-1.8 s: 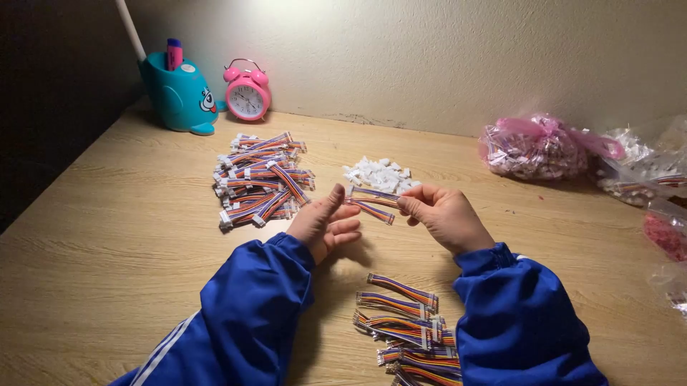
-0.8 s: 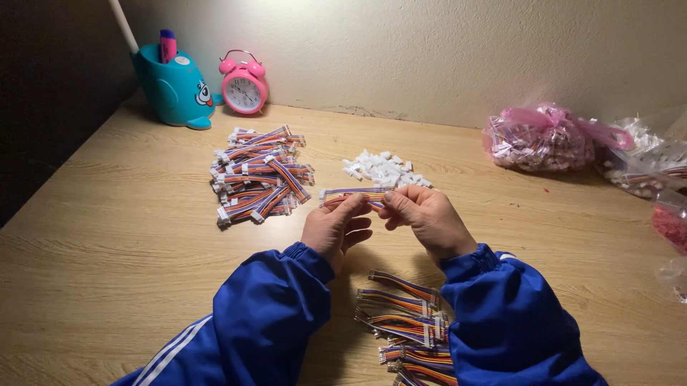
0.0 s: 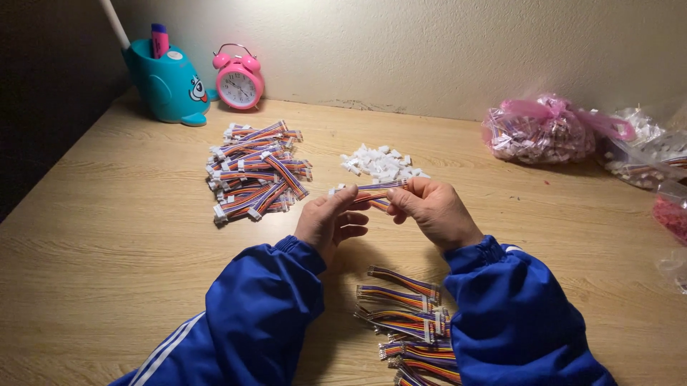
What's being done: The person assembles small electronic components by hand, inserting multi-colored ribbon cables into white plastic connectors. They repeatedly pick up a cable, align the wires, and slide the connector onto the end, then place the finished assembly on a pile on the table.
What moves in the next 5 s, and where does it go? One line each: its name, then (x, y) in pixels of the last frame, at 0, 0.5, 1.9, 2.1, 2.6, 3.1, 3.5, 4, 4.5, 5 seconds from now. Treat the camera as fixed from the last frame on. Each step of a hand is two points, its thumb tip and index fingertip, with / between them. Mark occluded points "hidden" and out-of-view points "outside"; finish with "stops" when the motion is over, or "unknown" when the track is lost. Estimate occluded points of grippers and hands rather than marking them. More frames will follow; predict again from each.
left hand: (356, 186)/(366, 196) (369, 206)/(364, 210) (378, 205)/(369, 208) (382, 207)/(372, 211) (374, 205)/(368, 212) (375, 207)/(369, 210) (377, 209)/(372, 213) (374, 206)/(369, 212) stops
right hand: (384, 191)/(392, 203) (382, 199)/(390, 209) (385, 197)/(393, 210) (377, 199)/(388, 209) (379, 198)/(387, 209) (376, 203)/(384, 208) (373, 208)/(381, 208) (378, 207)/(385, 205) (379, 208)/(384, 206) (367, 204)/(375, 209)

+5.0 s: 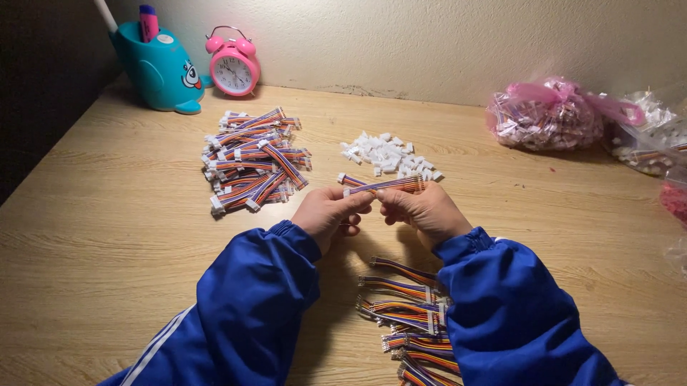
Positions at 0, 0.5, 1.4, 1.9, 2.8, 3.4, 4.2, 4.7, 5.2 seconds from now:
multi-colored ribbon cable with white connector: (384, 187) (385, 186) (392, 182) (392, 183) (383, 179) (384, 181) (384, 187) (395, 204) (393, 203)
left hand: (376, 196)/(367, 202) (373, 195)/(367, 201) (370, 193)/(365, 196) (372, 194)/(366, 199) (367, 192)/(360, 199) (366, 190)/(359, 197) (370, 199)/(362, 205) (375, 216)/(370, 222) (369, 212)/(366, 216)
right hand: (369, 193)/(377, 199) (377, 193)/(381, 195) (382, 189)/(387, 191) (380, 190)/(385, 191) (391, 183)/(396, 188) (409, 173)/(412, 185) (407, 180)/(411, 181) (383, 215)/(388, 199) (381, 212)/(377, 205)

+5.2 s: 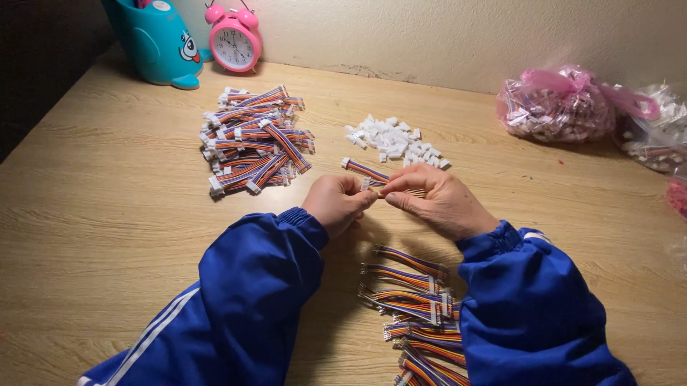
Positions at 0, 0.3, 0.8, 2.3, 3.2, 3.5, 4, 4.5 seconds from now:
multi-colored ribbon cable with white connector: (398, 190) (398, 190) (396, 193) (360, 159) stops
left hand: (373, 198)/(369, 203) (373, 199)/(370, 203) (377, 202)/(371, 206) (337, 153)/(339, 146) (331, 151)/(333, 146) (339, 151)/(337, 145) (344, 158)/(336, 149) (343, 163)/(343, 152)
right hand: (386, 199)/(382, 191) (383, 197)/(379, 190) (385, 199)/(387, 204) (359, 167)/(361, 165) (355, 161)/(358, 162) (355, 159)/(359, 162) (354, 157)/(356, 162) (358, 159)/(364, 165)

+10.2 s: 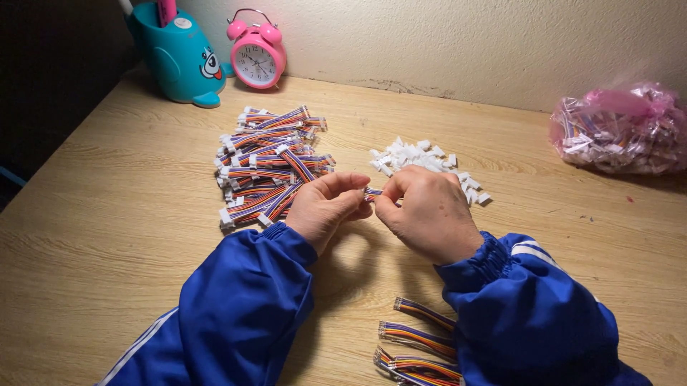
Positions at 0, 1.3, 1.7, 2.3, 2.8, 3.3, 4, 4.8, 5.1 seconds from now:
multi-colored ribbon cable with white connector: (380, 195) (367, 180) (358, 171) stops
left hand: (363, 196)/(366, 180) (348, 182)/(352, 170) (340, 173)/(344, 160) (344, 173)/(345, 162) (345, 175)/(345, 163) (339, 171)/(344, 158) (339, 170)/(344, 158) (350, 179)/(349, 162) (350, 181)/(351, 162)
right hand: (382, 198)/(386, 208) (363, 185)/(373, 188) (353, 179)/(362, 181) (359, 182)/(363, 186) (359, 182)/(363, 186) (359, 181)/(366, 184) (359, 177)/(365, 183) (358, 179)/(368, 185) (358, 179)/(369, 187)

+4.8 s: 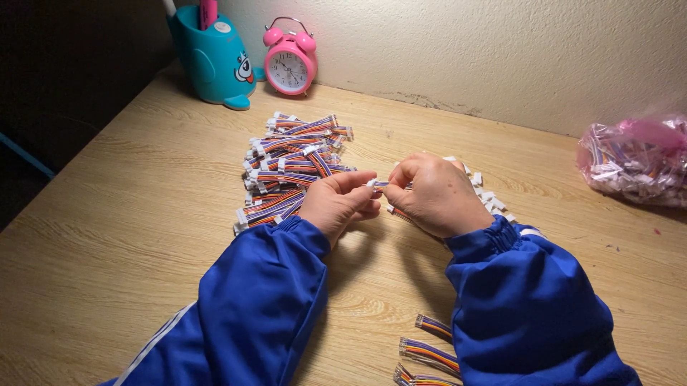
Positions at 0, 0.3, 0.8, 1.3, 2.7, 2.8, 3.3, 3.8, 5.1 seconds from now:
left hand: (376, 191)/(374, 174) (375, 192)/(376, 174) (371, 185)/(371, 172) (369, 187)/(369, 173) (372, 186)/(372, 169) (367, 178)/(370, 168) (366, 177)/(369, 165) (365, 178)/(368, 168) (374, 187)/(375, 169)

